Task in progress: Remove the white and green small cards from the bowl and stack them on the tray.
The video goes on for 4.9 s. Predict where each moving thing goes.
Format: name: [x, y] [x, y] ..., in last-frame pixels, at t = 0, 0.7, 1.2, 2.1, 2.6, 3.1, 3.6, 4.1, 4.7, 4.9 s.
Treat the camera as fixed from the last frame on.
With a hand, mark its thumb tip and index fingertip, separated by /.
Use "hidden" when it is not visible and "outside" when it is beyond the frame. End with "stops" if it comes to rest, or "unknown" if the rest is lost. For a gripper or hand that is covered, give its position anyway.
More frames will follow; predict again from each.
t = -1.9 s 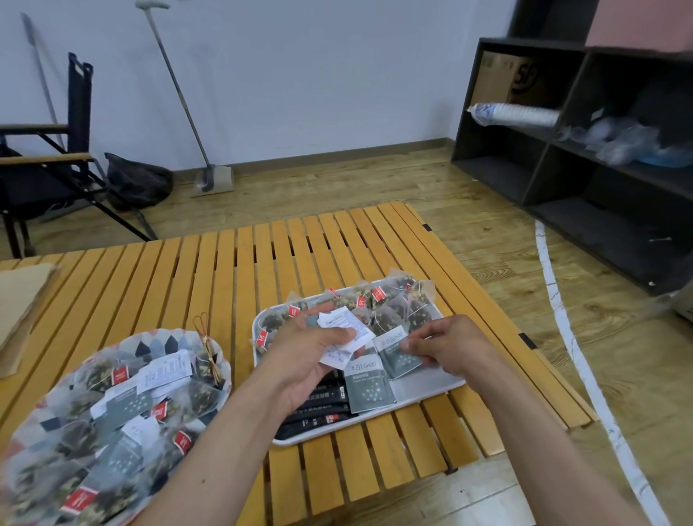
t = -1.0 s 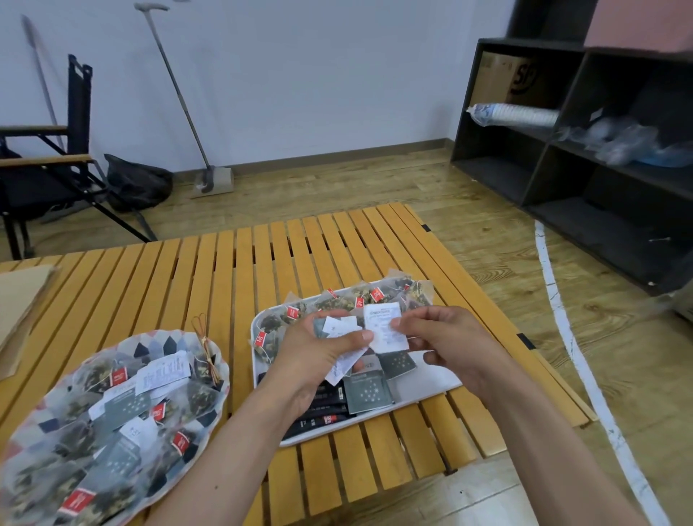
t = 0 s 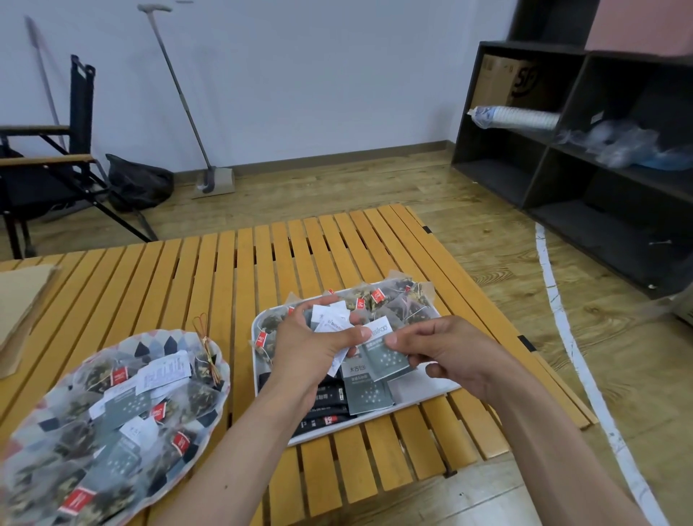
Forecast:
white and green card: [381, 349] [396, 354] [396, 362] [396, 362] hidden hidden hidden hidden hidden hidden
white and green card: [335, 328] [340, 333] [355, 329] [377, 342] [394, 352] [395, 355] [397, 362] [397, 362] [397, 362] hidden
white and green card: hidden hidden [327, 321] [334, 323] [334, 330] [351, 324] [360, 319] [365, 326] [371, 337] [400, 346]
left hand: [371, 339]/[340, 303] [346, 341]/[333, 307] [363, 338]/[341, 306] [372, 337]/[348, 308] [341, 343]/[340, 311] [365, 334]/[346, 306] [372, 330]/[348, 306] [375, 326]/[356, 313] [364, 321]/[351, 311] [347, 318]/[339, 308]
right hand: [386, 341]/[388, 344] [400, 345]/[411, 346] [391, 340]/[398, 321] [388, 344]/[392, 342] [403, 353]/[412, 353] [398, 352]/[415, 351] [383, 331]/[385, 327] [385, 341]/[386, 334] [387, 338]/[389, 328] [414, 343]/[416, 338]

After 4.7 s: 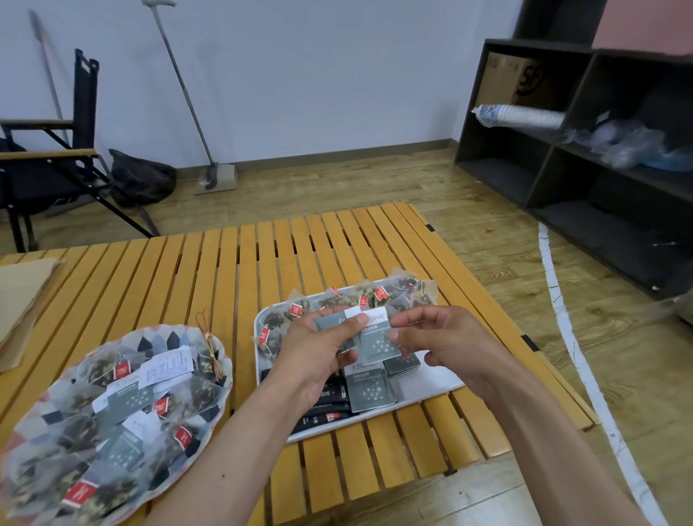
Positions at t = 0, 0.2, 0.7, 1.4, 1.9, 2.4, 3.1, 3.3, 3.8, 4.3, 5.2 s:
white and green card: [375, 335] [403, 344] [398, 353] [398, 362] [398, 362] [398, 362] hidden hidden hidden hidden hidden
white and green card: [334, 322] [335, 321] [349, 319] [374, 322] [377, 329] [374, 341] [402, 340] [396, 349] [396, 354] [393, 354] [359, 362]
left hand: [368, 318]/[355, 309] [351, 316]/[342, 305] [357, 326]/[340, 304] [377, 337]/[358, 316] [381, 342]/[365, 327] [378, 343]/[356, 321] [362, 327]/[359, 319] [379, 359]/[370, 344] [388, 369]/[377, 354] [380, 362]/[375, 349] [121, 409]/[108, 396]
right hand: [391, 336]/[392, 325] [418, 341]/[419, 336] [408, 350]/[416, 347] [393, 323]/[390, 326] [388, 332]/[393, 325] [387, 336]/[389, 334] [408, 337]/[415, 337] [401, 345]/[410, 346] [394, 363]/[396, 351] [399, 347]/[398, 336] [162, 382]/[159, 346]

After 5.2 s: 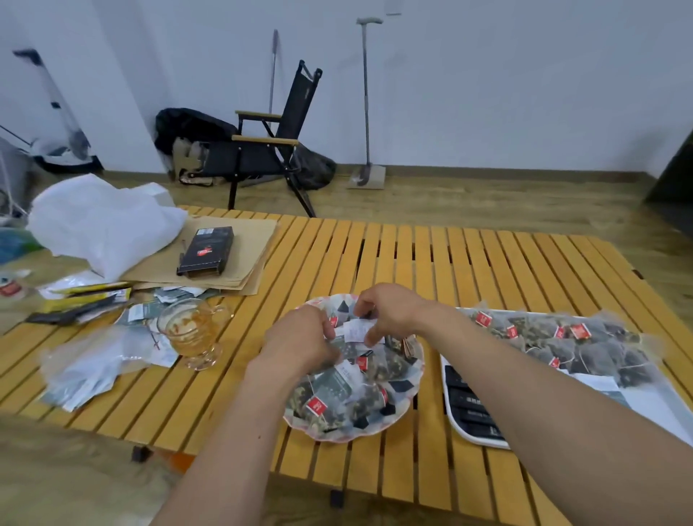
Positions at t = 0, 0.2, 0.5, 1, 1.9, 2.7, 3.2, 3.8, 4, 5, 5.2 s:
white and green card: [338, 382] [338, 382] [338, 382] [338, 382] [338, 382] [338, 382] [338, 380] [342, 384] [336, 369] [314, 289] [319, 291]
bunch of white and green cards: [351, 332] [350, 333] [348, 332] [344, 297] [316, 312] [330, 309] [313, 303] stops
left hand: [336, 354]/[331, 340] [337, 352]/[329, 336] [341, 355]/[328, 320] [341, 312]/[323, 285] [320, 311]/[306, 287] [344, 307]/[325, 284] [318, 299]/[302, 272] [317, 300]/[303, 273] [316, 306]/[306, 275] [309, 295]/[293, 270] [310, 298]/[303, 269]
right hand: [364, 344]/[360, 313] [364, 353]/[359, 319] [362, 355]/[358, 320] [356, 306]/[362, 293] [348, 346]/[360, 326] [352, 320]/[360, 310] [342, 392]/[334, 360] [343, 391]/[333, 373] [338, 364]/[338, 356] [346, 345]/[359, 330] [346, 351]/[354, 334]

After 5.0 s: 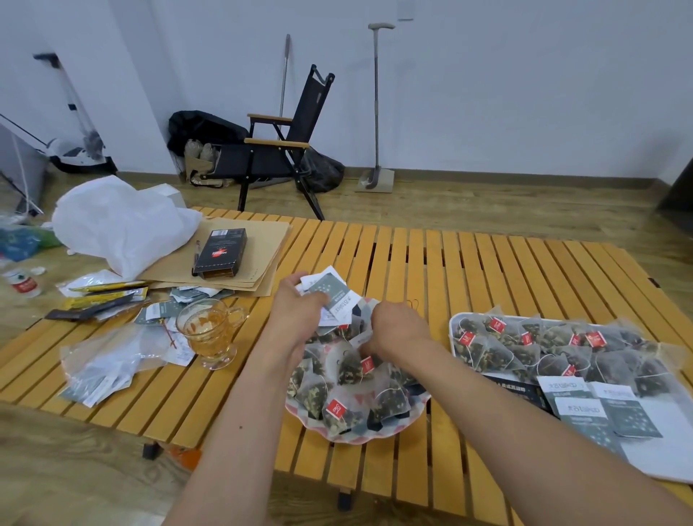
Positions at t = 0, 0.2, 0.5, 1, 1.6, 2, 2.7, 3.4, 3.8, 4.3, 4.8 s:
white and green card: hidden hidden [375, 308] [580, 360] [623, 377] [657, 396] [635, 410] [665, 418] [665, 418] [665, 418] hidden
white and green card: [329, 292] [333, 294] [328, 287] [537, 335] [582, 351] [564, 343] [565, 345] [632, 373] [636, 398] [623, 359] [638, 400]
white and green card: hidden hidden hidden hidden hidden hidden hidden [562, 362] [578, 379] [560, 365] [551, 358]
bunch of white and green cards: [326, 303] [329, 303] [324, 298] [537, 348] [578, 371] [563, 357] [554, 358] [551, 350] [568, 355] [551, 339] [542, 336]
left hand: [325, 298]/[308, 273] [325, 300]/[318, 272] [319, 292]/[311, 265] [550, 350]/[548, 319] [602, 377]/[592, 339] [577, 351]/[560, 327] [577, 349]/[556, 330] [583, 359]/[563, 338] [614, 381]/[579, 348] [594, 365]/[546, 325] [578, 350]/[541, 324]
right hand: [359, 348]/[372, 333] [359, 354]/[367, 337] [371, 307]/[385, 300] [570, 359]/[601, 351] [625, 373]/[635, 367] [664, 388]/[670, 387] [628, 410]/[636, 399] [648, 367]/[635, 359] [625, 367]/[640, 342] [641, 360]/[635, 354] [658, 397]/[660, 394]

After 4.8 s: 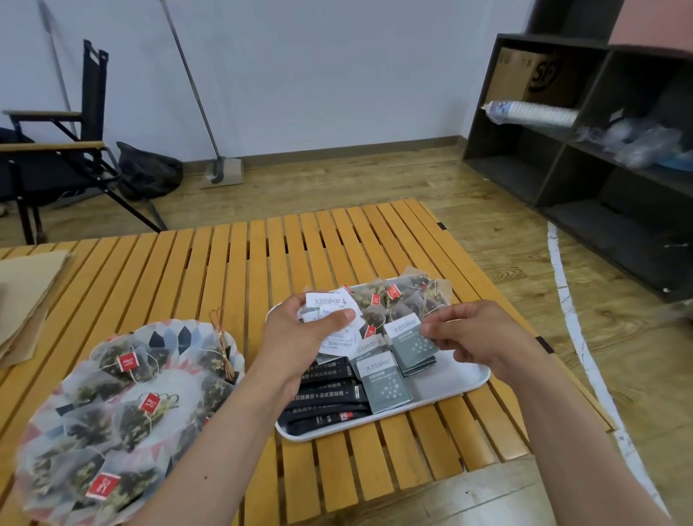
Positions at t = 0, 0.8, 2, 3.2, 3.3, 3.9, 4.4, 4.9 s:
white and green card: [339, 330] [350, 328] [433, 286] [408, 347] [407, 345] hidden hidden hidden
white and green card: hidden hidden [355, 288] [355, 293] [358, 291] [415, 337] [409, 345] [408, 344]
bunch of white and green cards: [328, 310] [332, 315] [328, 324] stops
left hand: [354, 316]/[331, 298] [351, 306]/[348, 303] [343, 309]/[337, 293] [343, 310]/[336, 295] [346, 309]/[339, 294] [344, 308]/[335, 292] [343, 311]/[335, 296] [346, 316]/[338, 299]
right hand: [423, 333]/[425, 329] [405, 337]/[412, 331] [435, 288]/[415, 286] [411, 350]/[416, 335] [403, 329]/[411, 321] [424, 322]/[427, 330] [411, 327]/[424, 332] [408, 343]/[416, 338]

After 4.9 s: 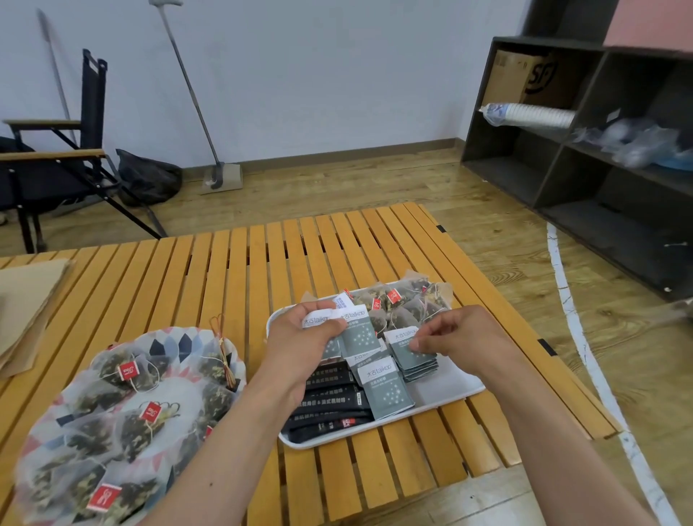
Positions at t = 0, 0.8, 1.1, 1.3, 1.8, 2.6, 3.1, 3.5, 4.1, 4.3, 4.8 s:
white and green card: [358, 330] [386, 349] [375, 359] [374, 362] [375, 363] stops
white and green card: hidden [346, 329] [338, 335] [333, 336] [346, 346] [354, 329] [404, 316] [400, 333] [406, 325] [414, 334] [412, 345]
bunch of white and green cards: [326, 333] [325, 347] [318, 351] [313, 349] [326, 358] [330, 349] [343, 341] [354, 348] [366, 349] [361, 336] [364, 331]
left hand: [347, 322]/[338, 305] [353, 337]/[341, 318] [343, 342]/[334, 324] [339, 342]/[328, 323] [350, 349]/[341, 330] [362, 342]/[350, 318] [364, 334]/[361, 316] [388, 330]/[383, 316] [388, 322]/[386, 327] [361, 322]/[365, 315] [368, 326]/[354, 300]
right hand: [409, 347]/[417, 342] [393, 336]/[399, 334] [378, 344]/[387, 342] [379, 346]/[391, 341] [381, 358]/[393, 348] [381, 336]/[391, 336] [394, 308]/[409, 324] [404, 326]/[404, 306] [417, 320]/[425, 319] [424, 329]/[432, 327] [417, 342]/[424, 336]

